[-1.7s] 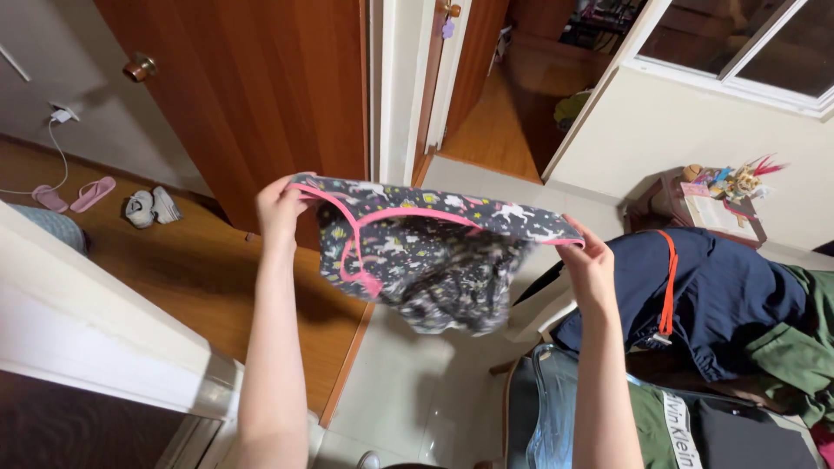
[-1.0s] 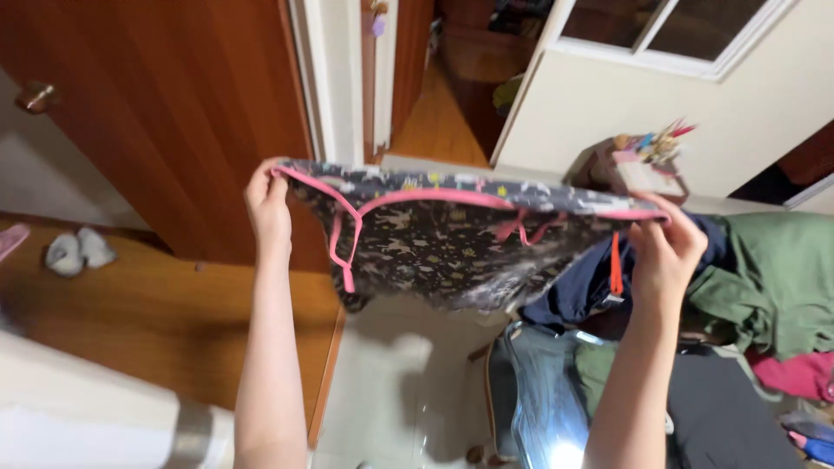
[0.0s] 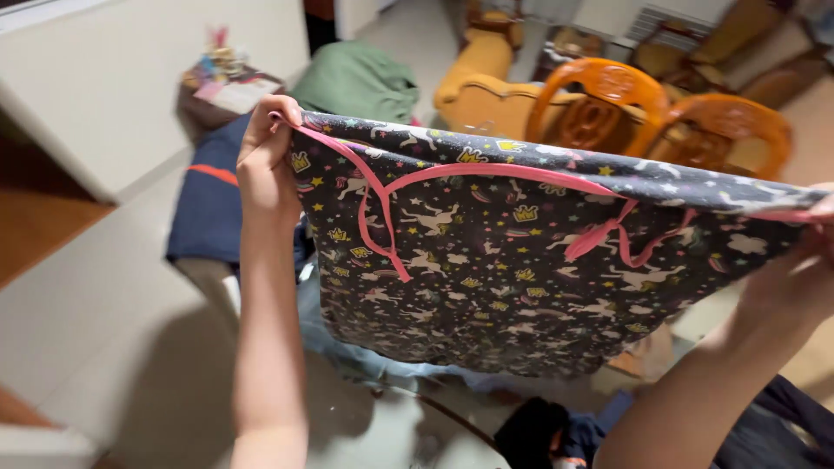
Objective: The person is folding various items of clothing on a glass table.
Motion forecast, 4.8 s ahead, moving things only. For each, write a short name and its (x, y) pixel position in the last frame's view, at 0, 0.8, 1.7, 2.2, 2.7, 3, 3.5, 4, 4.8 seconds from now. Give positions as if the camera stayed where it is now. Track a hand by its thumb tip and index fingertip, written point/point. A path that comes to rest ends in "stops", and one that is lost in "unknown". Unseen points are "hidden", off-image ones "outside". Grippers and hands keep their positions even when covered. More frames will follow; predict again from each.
dark unicorn-print garment with pink trim: (502, 254) (527, 263) (586, 204) (605, 170) (603, 176) (597, 173) (554, 228) (480, 304) (486, 298)
left hand: (297, 120)/(296, 118) (575, 183)/(592, 179) (560, 139)/(579, 131) (604, 95)/(619, 88) (584, 88)/(601, 87) (610, 71)/(624, 69) (492, 193)/(516, 195) (411, 304)/(429, 314) (484, 245)/(490, 248)
right hand: outside/(817, 225) (585, 202)/(600, 184) (717, 183)/(727, 171) (755, 178)/(792, 158) (740, 168)/(777, 142) (753, 149)/(783, 126) (645, 276)/(655, 253) (503, 386)/(499, 361) (553, 304)/(563, 289)

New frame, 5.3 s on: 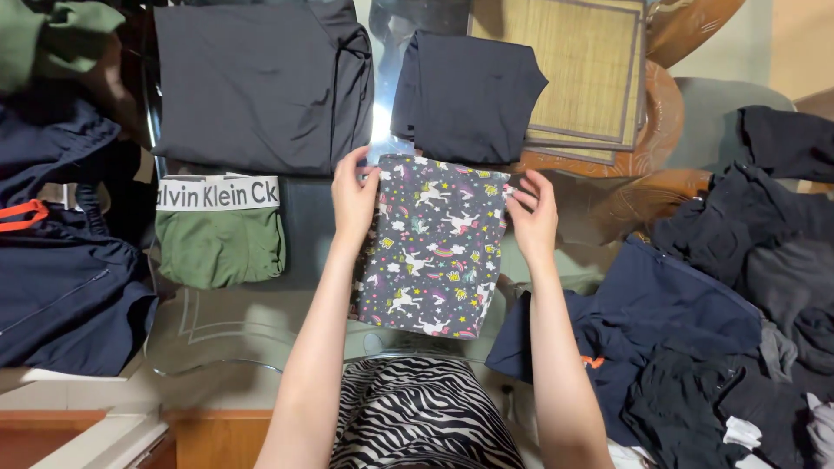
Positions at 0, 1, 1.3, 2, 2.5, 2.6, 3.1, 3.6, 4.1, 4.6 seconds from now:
dark unicorn-print garment with pink trim: (433, 248) (440, 228) (427, 227) (585, 175) (609, 95) (604, 98) (616, 87) stops
black pants: (743, 189) (743, 189) (743, 189) (743, 189) (743, 189) (743, 189) (743, 189) (743, 189) (743, 189) (818, 146)
left hand: (379, 173)/(370, 155) (351, 228)/(373, 225) (362, 217)/(350, 214) (542, 149)/(527, 150) (579, 99)/(588, 57) (580, 110)/(588, 70) (585, 128)/(591, 89) (680, 221)/(712, 182) (732, 213)/(703, 167) outside
right hand: (509, 201)/(532, 174) (522, 253)/(510, 244) (493, 241)/(495, 239) (645, 175)/(673, 167) (619, 93)/(662, 56) (587, 98)/(619, 61) (594, 122)/(628, 88) (709, 214)/(756, 192) (805, 217)/outside (776, 238)/(814, 215)

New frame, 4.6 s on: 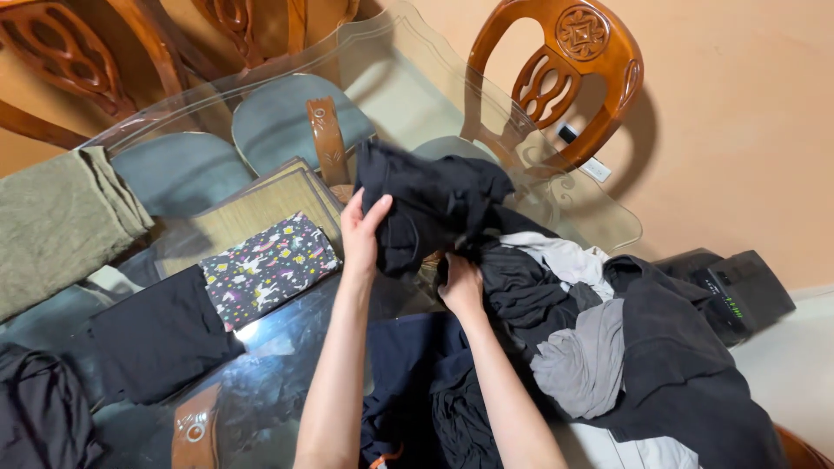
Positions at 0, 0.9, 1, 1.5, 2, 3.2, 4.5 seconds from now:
black pants: (424, 202) (331, 307) (324, 321) (296, 315) (207, 373) outside hidden
left hand: (386, 199)/(386, 187) (254, 334)/(257, 309) (265, 342)/(270, 321) (274, 360)/(268, 327) outside unknown
right hand: (447, 279)/(451, 250) (335, 334)/(312, 312) (301, 359)/(289, 333) outside/(195, 431) (323, 354)/(294, 355) outside unknown

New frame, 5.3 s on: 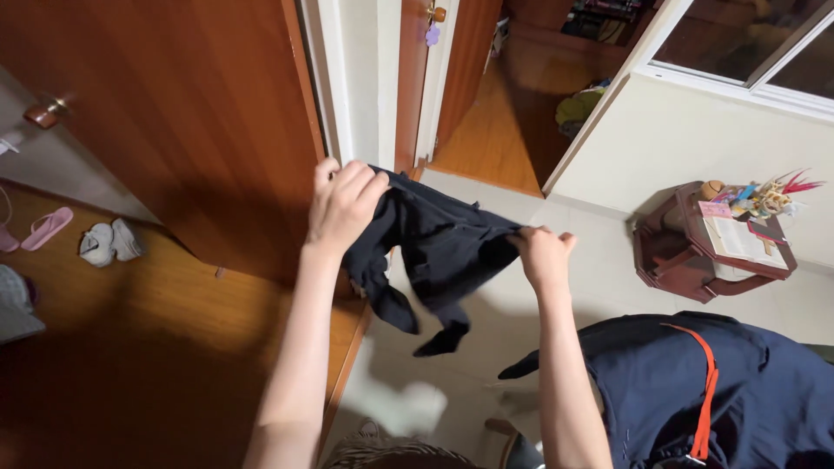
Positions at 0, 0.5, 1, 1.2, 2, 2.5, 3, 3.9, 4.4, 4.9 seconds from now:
black pants: (430, 245) (442, 254) (440, 248) (437, 233) (447, 195) (481, 182) (550, 154) (743, 101) (795, 191) outside
left hand: (380, 180)/(374, 183) (377, 201)/(370, 175) (386, 183)/(390, 184) (403, 167)/(402, 166) (447, 141)/(439, 131) (466, 86)/(462, 68) (566, 50)/(561, 35) (785, 73)/(801, 52) (691, 201)/(750, 206) (801, 262)/(810, 276)
right hand: (514, 237)/(519, 241) (516, 230)/(534, 215) (528, 196)/(530, 202) (493, 176)/(490, 178) (519, 224)/(503, 227) (547, 248)/(538, 243) (611, 230)/(606, 244) (726, 134)/(805, 129) (820, 165)/outside outside

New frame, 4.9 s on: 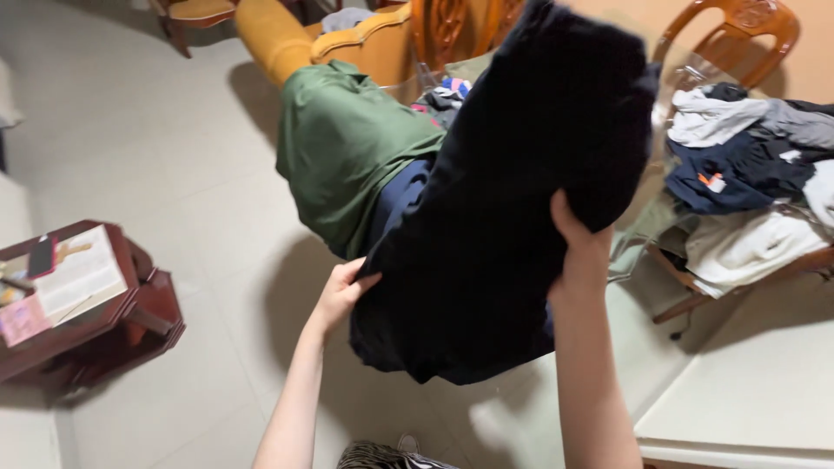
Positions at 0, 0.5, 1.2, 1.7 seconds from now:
black pants: (495, 221) (480, 223) (440, 265) (435, 257)
left hand: (378, 275)/(389, 263) (428, 203)/(424, 204) (446, 228)/(437, 234) (528, 276)/(540, 260)
right hand: (553, 193)/(583, 165) (552, 172)/(562, 169) (462, 238)/(469, 247) (523, 291)/(540, 272)

